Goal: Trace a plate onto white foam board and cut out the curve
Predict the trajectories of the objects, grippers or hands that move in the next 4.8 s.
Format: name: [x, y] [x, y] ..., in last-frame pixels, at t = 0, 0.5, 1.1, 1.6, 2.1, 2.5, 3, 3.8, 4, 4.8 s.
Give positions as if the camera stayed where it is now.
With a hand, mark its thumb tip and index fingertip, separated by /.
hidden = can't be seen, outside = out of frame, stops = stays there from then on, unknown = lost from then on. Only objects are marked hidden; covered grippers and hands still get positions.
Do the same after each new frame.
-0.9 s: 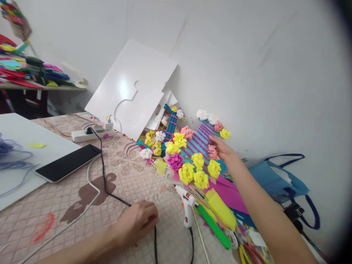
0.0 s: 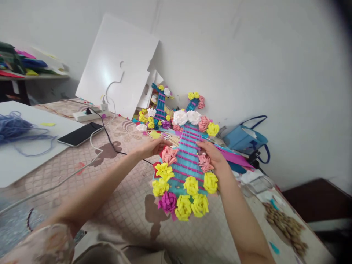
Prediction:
teal striped guitar craft with paper flowers: [186, 163] [180, 179] [175, 176] [174, 177] [174, 178] [175, 178] [175, 177] [175, 178] [175, 178] [182, 179]
left hand: [166, 135]/[170, 146] [176, 154]/[176, 160] [175, 162]/[177, 163] [174, 162]/[177, 162] [174, 162]/[178, 162] [173, 161]/[177, 162] [171, 163]/[176, 165] stops
right hand: [194, 143]/[195, 145] [191, 158]/[190, 159] [209, 164]/[193, 166] [193, 158]/[192, 162] [207, 154]/[204, 151] [208, 151]/[212, 142] [225, 136]/[214, 131] [229, 136]/[215, 135] [215, 146]/[204, 146] [190, 156]/[184, 153]

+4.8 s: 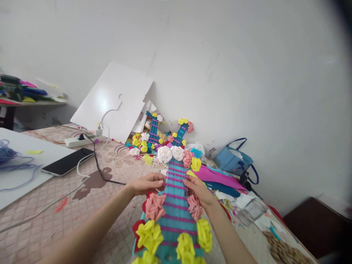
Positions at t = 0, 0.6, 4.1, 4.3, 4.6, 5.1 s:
teal striped guitar craft with paper flowers: [175, 207] [207, 201] [176, 169] stops
right hand: [183, 180]/[177, 177] [196, 177]/[188, 175] [188, 198]/[178, 199] unknown

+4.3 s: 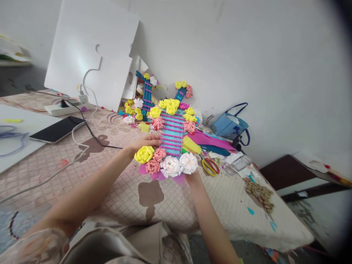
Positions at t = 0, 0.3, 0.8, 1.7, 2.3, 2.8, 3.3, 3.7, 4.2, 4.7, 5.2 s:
teal striped guitar craft with paper flowers: [173, 133] [173, 134] [171, 133] [171, 135] [175, 135] [176, 137] [179, 140] [183, 142] [185, 149] [186, 149] [189, 150]
left hand: [164, 144]/[165, 144] [165, 146]/[165, 145] [165, 145]/[163, 143] [164, 146]/[167, 144] [169, 150]/[169, 150] [168, 152]/[170, 148] unknown

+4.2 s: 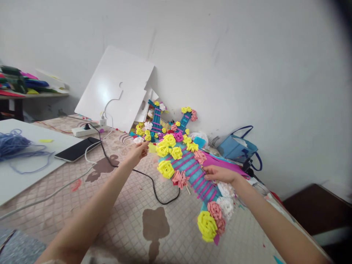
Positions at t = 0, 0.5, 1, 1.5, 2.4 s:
teal striped guitar craft with paper flowers: [192, 172] [194, 172] [196, 174] [196, 179] [198, 183]
left hand: [148, 141]/[150, 142] [157, 156]/[153, 159] [145, 138]/[149, 138] [151, 142]/[148, 146] [132, 132]/[130, 137]
right hand: [204, 178]/[200, 178] [205, 180]/[199, 178] [208, 182]/[200, 179] [209, 185]/[208, 184] [214, 187]/[212, 187]

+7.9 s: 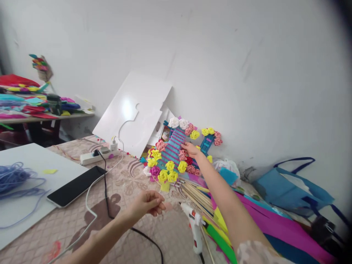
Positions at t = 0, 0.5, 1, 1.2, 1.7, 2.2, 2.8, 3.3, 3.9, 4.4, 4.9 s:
teal striped guitar craft with paper flowers: [172, 150] [168, 155] [169, 158] stops
left hand: [164, 200]/[162, 202] [164, 198]/[161, 201] [163, 196]/[158, 195] [166, 188]/[160, 187] [175, 186]/[175, 184] [176, 198]/[173, 200] [176, 218]/[175, 205] [181, 224]/[180, 205] [166, 210]/[166, 208] [168, 217]/[154, 227] [169, 234]/[157, 233]
right hand: [178, 145]/[179, 145] [175, 146]/[173, 146] [187, 152]/[184, 156] [191, 154]/[184, 161] [190, 172]/[176, 178] [191, 195]/[180, 190] [180, 225]/[176, 211] [177, 227]/[175, 228] [228, 204]/[231, 217] [249, 228]/[247, 232] [250, 230]/[247, 224]

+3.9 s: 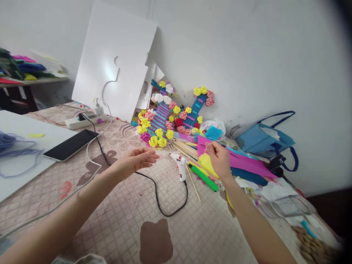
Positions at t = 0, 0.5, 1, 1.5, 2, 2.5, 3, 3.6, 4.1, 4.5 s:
white hot glue gun with black cord: [180, 163] [180, 163] [180, 163] [182, 165] [177, 163] [121, 134] [109, 125] stops
white foam board with guitar-shaped cutout: [116, 66] [116, 66] [116, 66] [116, 66] [116, 66] [116, 66] [116, 66] [116, 66] [127, 51] [138, 38]
left hand: [153, 153]/[154, 153] [156, 159]/[145, 167] [158, 170]/[149, 171] [154, 168]/[148, 177] [135, 165]/[135, 169] [99, 153]/[101, 149] [113, 143]/[119, 140] [122, 149]/[125, 144] [119, 149]/[123, 144] [117, 148]/[122, 143]
right hand: [206, 145]/[207, 154] [222, 164]/[220, 167] [223, 165]/[222, 162] [185, 176]/[186, 171] [176, 178]/[176, 176] [121, 147]/[122, 145] [120, 139]/[117, 136] [132, 104]/[135, 105] unknown

